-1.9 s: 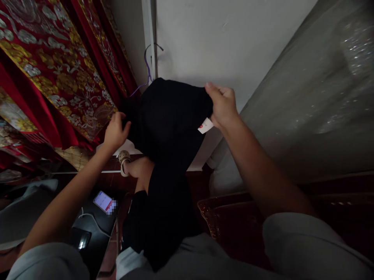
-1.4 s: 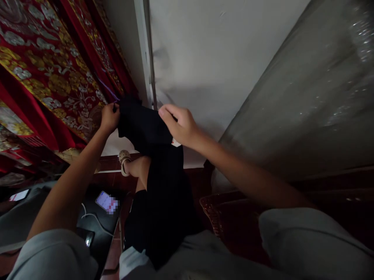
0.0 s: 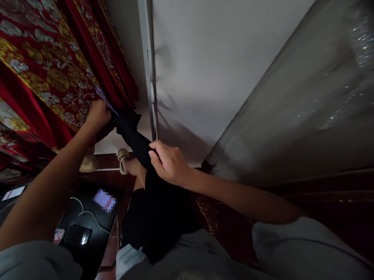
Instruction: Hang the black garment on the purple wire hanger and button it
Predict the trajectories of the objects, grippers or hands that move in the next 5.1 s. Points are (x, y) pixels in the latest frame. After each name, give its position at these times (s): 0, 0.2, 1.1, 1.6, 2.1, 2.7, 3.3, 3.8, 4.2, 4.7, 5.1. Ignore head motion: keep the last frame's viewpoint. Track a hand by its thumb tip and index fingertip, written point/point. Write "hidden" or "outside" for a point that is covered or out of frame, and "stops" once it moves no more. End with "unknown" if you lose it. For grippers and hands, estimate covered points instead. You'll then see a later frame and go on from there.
black garment: (157, 180) (157, 180) (142, 177) (163, 160) (162, 161) (159, 160) (158, 158) (161, 160) (163, 157) (163, 160) (156, 163)
purple wire hanger: hidden (116, 99) (110, 127) (158, 70) (155, 81) (152, 90) stops
right hand: (150, 153)/(148, 154) (153, 147)/(151, 148) (155, 117)/(155, 103) unknown

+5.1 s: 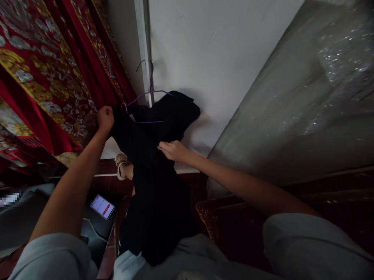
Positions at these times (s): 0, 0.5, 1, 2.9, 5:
black garment: (155, 167) (155, 182) (157, 192) (166, 160) (164, 166)
purple wire hanger: (151, 97) (151, 97) (151, 97) (154, 89) (147, 97)
left hand: (109, 103)/(112, 110) (136, 138)/(137, 143) (151, 161)/(144, 166) (129, 108)/(128, 111) (159, 160)/(156, 160)
right hand: (160, 148)/(161, 151) (143, 159)/(141, 145) (165, 138)/(169, 141) unknown

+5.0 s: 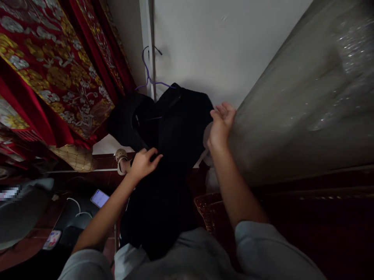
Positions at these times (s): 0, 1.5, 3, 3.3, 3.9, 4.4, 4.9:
black garment: (165, 162) (161, 157) (156, 161) (157, 164) (159, 164) (157, 163) (155, 169)
left hand: (160, 155)/(157, 156) (159, 164)/(160, 162) (157, 170)/(154, 166) (156, 172)/(148, 167) (153, 120)/(153, 111) (157, 102)/(156, 107) (105, 124)/(109, 134)
right hand: (213, 111)/(214, 105) (158, 169)/(159, 162) (156, 166)/(156, 165) (159, 146)/(158, 150) (163, 94)/(170, 93) (156, 109)/(166, 108) (163, 143)/(165, 143)

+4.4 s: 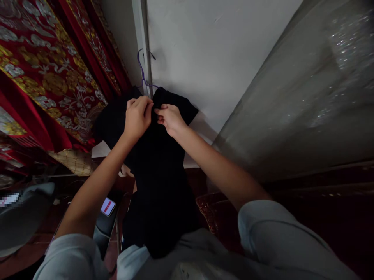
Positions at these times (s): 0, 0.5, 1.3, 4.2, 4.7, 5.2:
black garment: (157, 165) (155, 171) (157, 186) (168, 159) (167, 159) (160, 146)
purple wire hanger: (146, 84) (146, 84) (146, 84) (146, 88) (144, 88) (119, 95)
left hand: (154, 104)/(153, 109) (104, 127)/(108, 137) unknown
right hand: (153, 111)/(164, 109) (162, 144)/(164, 144) (162, 129)/(167, 130) unknown

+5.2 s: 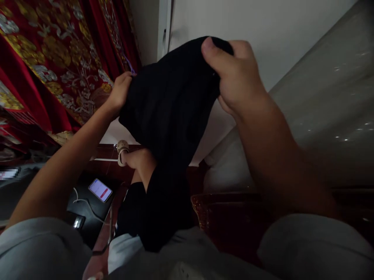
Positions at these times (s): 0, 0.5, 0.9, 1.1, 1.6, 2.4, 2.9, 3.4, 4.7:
black garment: (169, 140) (137, 189) (142, 193) (156, 164) (158, 160) (158, 165) (161, 158) (164, 159) (165, 158)
purple wire hanger: (131, 70) (103, 135) (113, 132) (173, 70) (164, 60) (170, 72) stops
right hand: (199, 48)/(192, 70) (162, 138)/(151, 115) (161, 142)/(154, 118) (188, 122)/(195, 88) (196, 113)/(199, 68) (184, 123)/(198, 95) (160, 160)/(160, 174) (163, 162)/(173, 170) (164, 163)/(161, 171)

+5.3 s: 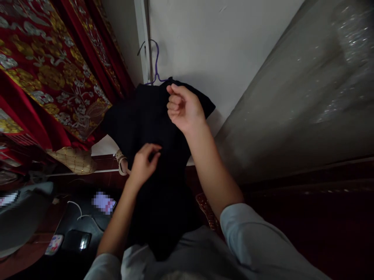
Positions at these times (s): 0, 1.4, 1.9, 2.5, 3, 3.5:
black garment: (161, 159) (161, 192) (166, 174) (159, 172) (160, 172) (161, 169)
purple wire hanger: (157, 79) (157, 79) (157, 79) (157, 79) (166, 89) (167, 89)
left hand: (159, 154)/(162, 151) (163, 135)/(168, 131) (152, 154)/(155, 142) (132, 145)/(127, 147) (117, 134)/(120, 138) (105, 126)/(104, 131)
right hand: (170, 73)/(168, 89) (162, 147)/(162, 148) (170, 112)/(178, 110) (172, 108)/(175, 105) (183, 111)/(195, 114) (179, 113)/(189, 115)

